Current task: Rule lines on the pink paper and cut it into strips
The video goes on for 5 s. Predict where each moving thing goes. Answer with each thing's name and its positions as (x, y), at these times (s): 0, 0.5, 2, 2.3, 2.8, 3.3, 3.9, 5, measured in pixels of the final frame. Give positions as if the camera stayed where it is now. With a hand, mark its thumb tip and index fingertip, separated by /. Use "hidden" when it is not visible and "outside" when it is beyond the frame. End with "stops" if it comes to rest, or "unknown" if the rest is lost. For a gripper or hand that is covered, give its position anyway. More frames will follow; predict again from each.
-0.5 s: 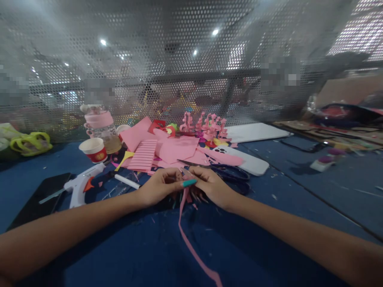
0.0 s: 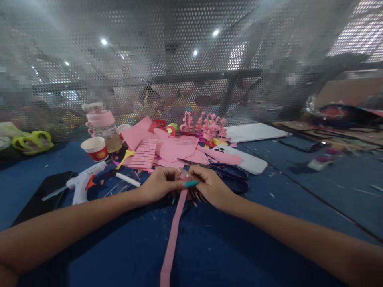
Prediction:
long pink paper strip: (174, 233) (171, 232) (169, 231) (169, 231) (173, 231) (181, 227) (198, 226) (206, 231)
left hand: (195, 184)/(181, 187) (196, 184)/(187, 188) (196, 191)/(187, 189) (195, 191)/(186, 189) (195, 191)/(183, 189) (188, 174)/(174, 176) (185, 166)/(176, 177) (185, 180)/(178, 189)
right hand: (184, 176)/(191, 185) (181, 179)/(190, 185) (181, 181)/(189, 187) (179, 180)/(189, 186) (182, 178)/(190, 188) (179, 193)/(182, 189) (177, 193)/(188, 191) (179, 187)/(182, 185)

